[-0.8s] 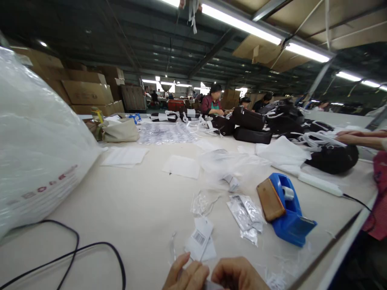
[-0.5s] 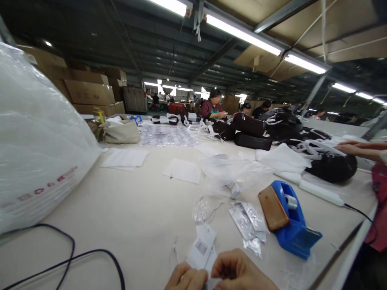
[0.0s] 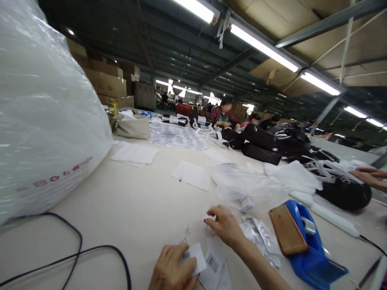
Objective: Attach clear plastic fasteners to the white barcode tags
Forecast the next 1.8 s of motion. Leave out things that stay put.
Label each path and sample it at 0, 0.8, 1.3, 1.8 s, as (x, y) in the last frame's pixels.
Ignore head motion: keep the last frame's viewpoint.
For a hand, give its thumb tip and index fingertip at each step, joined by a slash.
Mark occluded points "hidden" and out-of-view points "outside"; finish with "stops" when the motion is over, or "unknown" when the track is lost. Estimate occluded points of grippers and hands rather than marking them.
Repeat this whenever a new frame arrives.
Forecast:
small clear plastic sleeve: (213, 219) (211, 220) (212, 214) (219, 245)
right hand: (208, 220)/(207, 217) (213, 206)/(215, 208) (219, 195)/(219, 202) (229, 251)/(228, 256)

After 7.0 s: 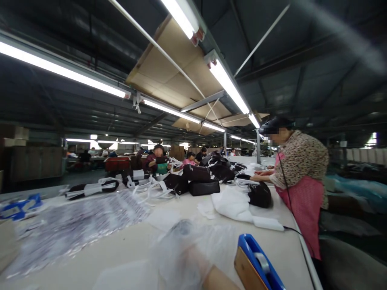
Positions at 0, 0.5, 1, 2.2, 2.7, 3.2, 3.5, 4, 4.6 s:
bunch of clear plastic sleeves: hidden hidden hidden hidden hidden (215, 282) outside outside outside

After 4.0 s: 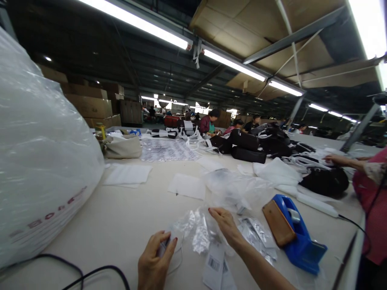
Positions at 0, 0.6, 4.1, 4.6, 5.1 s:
white barcode tag with string: (164, 246) (161, 245) hidden outside outside
right hand: (209, 209)/(211, 218) (208, 201)/(211, 212) (256, 289)/(246, 287) outside outside

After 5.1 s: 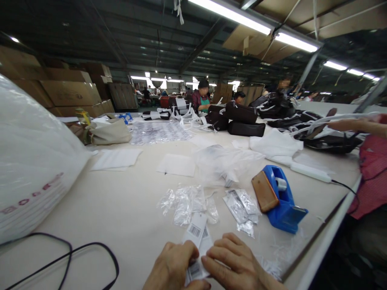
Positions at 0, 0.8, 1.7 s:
white barcode tag with string: (196, 270) (197, 256) (199, 267)
right hand: (212, 268)/(201, 264) (203, 257)/(196, 266) (198, 251)/(197, 260)

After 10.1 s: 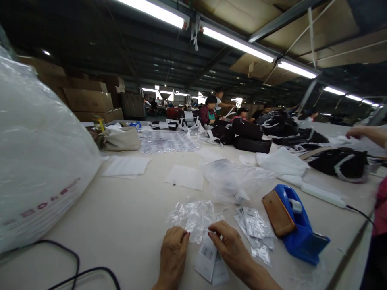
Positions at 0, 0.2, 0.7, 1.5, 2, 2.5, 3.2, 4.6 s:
white barcode tag: (207, 255) (207, 255) (207, 255) (207, 255) (207, 255) (207, 255) (207, 249) (208, 246)
small clear plastic sleeve: (195, 228) (194, 227) (199, 240) (207, 253) (195, 239) (213, 260) (213, 258) (208, 257)
left hand: (187, 232)/(189, 240) (186, 230)/(188, 239) (202, 247)/(202, 249) (210, 253)/(208, 264) (187, 237)/(188, 248) (198, 273)/(204, 279) (199, 275)/(205, 279) (207, 252)/(203, 265)
right hand: (211, 233)/(207, 234) (211, 234)/(204, 222) (204, 231)/(207, 241) (208, 247)/(211, 254) (223, 241)/(223, 239) (225, 236)/(221, 242) (224, 237)/(217, 240) (216, 234)/(215, 228)

